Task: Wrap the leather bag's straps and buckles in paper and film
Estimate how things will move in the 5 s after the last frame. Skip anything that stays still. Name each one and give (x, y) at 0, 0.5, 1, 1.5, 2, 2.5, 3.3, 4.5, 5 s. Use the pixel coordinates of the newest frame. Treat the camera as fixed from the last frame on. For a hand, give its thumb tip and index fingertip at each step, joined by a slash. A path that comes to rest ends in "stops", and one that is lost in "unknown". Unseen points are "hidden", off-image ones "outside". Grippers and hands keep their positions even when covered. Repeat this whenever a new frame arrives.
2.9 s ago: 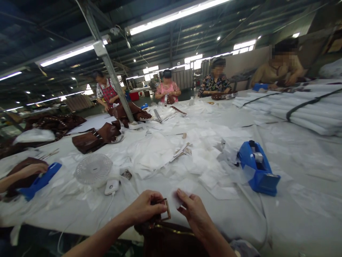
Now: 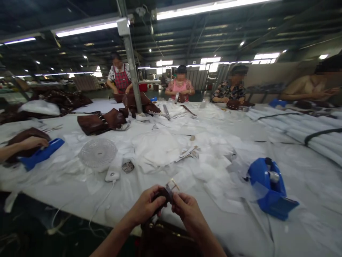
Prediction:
brown leather bag strap with gold buckle: (167, 193) (163, 192) (158, 186) (160, 188) (159, 189) (158, 190) (154, 193) (156, 199) (161, 198)
small translucent film sleeve: (172, 188) (168, 188) (162, 181) (164, 183) (162, 185) (161, 183) (158, 188) (164, 193) (167, 195)
left hand: (167, 198)/(169, 195) (165, 196)/(167, 196) (161, 187)/(159, 191) (163, 193)/(163, 194) (162, 192)/(161, 196) (155, 190)/(157, 195) (147, 194)/(149, 199) (150, 198)/(151, 196) (154, 199)/(156, 196)
right hand: (173, 193)/(170, 200) (168, 195)/(165, 203) (166, 196)/(168, 190) (168, 196)/(167, 192) (167, 194)/(166, 194) (161, 200)/(159, 206) (156, 195)/(156, 202) (174, 178)/(169, 183) (175, 183)/(169, 190)

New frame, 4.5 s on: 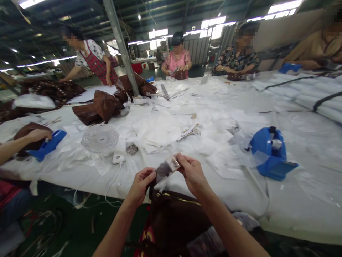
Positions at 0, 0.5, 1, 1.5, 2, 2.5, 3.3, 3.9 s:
small translucent film sleeve: (169, 167) (173, 168) (195, 154) (183, 138) hidden hidden hidden hidden
left hand: (157, 173)/(157, 171) (160, 173)/(163, 171) (162, 171)/(163, 176) (153, 167)/(155, 173) (153, 166)/(155, 172) (153, 166)/(155, 172) stops
right hand: (178, 153)/(174, 158) (180, 157)/(174, 164) (193, 148)/(195, 154) (182, 130)/(182, 131) (190, 130)/(189, 129) (192, 138)/(193, 134) (184, 163)/(186, 163) (206, 183)/(206, 184)

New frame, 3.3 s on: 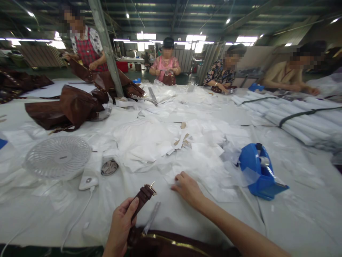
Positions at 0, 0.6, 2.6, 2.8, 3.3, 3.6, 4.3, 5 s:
brown leather bag strap with gold buckle: (142, 197) (143, 200) hidden hidden (162, 206) stops
right hand: (175, 185)/(177, 183) (201, 213)/(201, 215) (218, 149)/(215, 150) (209, 151)/(205, 143) (208, 160)/(205, 152) (210, 155)/(207, 148) (182, 133)/(182, 134) (179, 146)/(178, 147)

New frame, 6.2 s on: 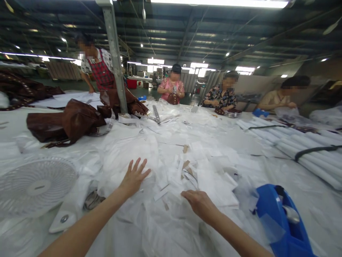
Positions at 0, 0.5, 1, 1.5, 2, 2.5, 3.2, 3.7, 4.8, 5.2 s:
small translucent film sleeve: hidden hidden hidden hidden hidden hidden hidden (188, 178) (184, 209) (191, 234)
long translucent wrapping sheet: (179, 200) (184, 211) (193, 249) (191, 221) (190, 229) (220, 198) (212, 224) hidden hidden hidden
left hand: (139, 176)/(151, 170) (167, 203)/(167, 204) (188, 211)/(179, 201) (167, 175)/(160, 168) (155, 174)/(153, 167) (198, 147)/(195, 138) (165, 177)/(163, 180) (160, 168)/(159, 164) (186, 203)/(180, 208) (190, 221)/(184, 238)
right hand: (186, 193)/(183, 196) (198, 210)/(198, 203) outside outside outside (244, 231)/(241, 235) (204, 187)/(204, 189) (186, 178)/(185, 180) (185, 198)/(183, 205) (196, 218)/(192, 231)

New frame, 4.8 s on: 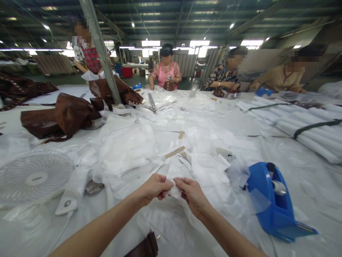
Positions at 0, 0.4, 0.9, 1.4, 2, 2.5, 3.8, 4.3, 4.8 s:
brown leather bag strap with gold buckle: (147, 247) (147, 247) (147, 247) (136, 238) (145, 227) (151, 250) (151, 220) (142, 224) (141, 220)
small translucent film sleeve: (174, 188) (177, 209) (177, 248) outside outside (177, 251) hidden (151, 241) (154, 239)
left hand: (176, 183)/(171, 188) (177, 198)/(172, 212) (179, 231)/(172, 254) (158, 251)/(142, 255) outside/(160, 254) outside outside/(148, 227) outside/(142, 218) (138, 255)/(144, 216)
right hand: (175, 178)/(174, 185) (181, 195)/(179, 206) (183, 231)/(181, 236) (191, 245)/(194, 246) (193, 237)/(194, 239) (184, 235)/(183, 230) unknown

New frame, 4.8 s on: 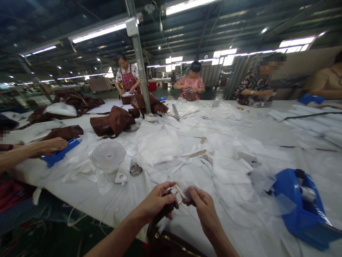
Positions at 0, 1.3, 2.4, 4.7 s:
brown leather bag strap with gold buckle: (171, 198) (173, 201) (169, 191) (165, 194)
small translucent film sleeve: (186, 194) (181, 196) (174, 188) hidden
left hand: (179, 195)/(178, 184) (179, 192)/(175, 192) (173, 184)/(170, 186) (170, 198)/(175, 196)
right hand: (189, 186)/(185, 196) (185, 192)/(183, 194) (181, 183)/(180, 188) (172, 188)/(170, 187)

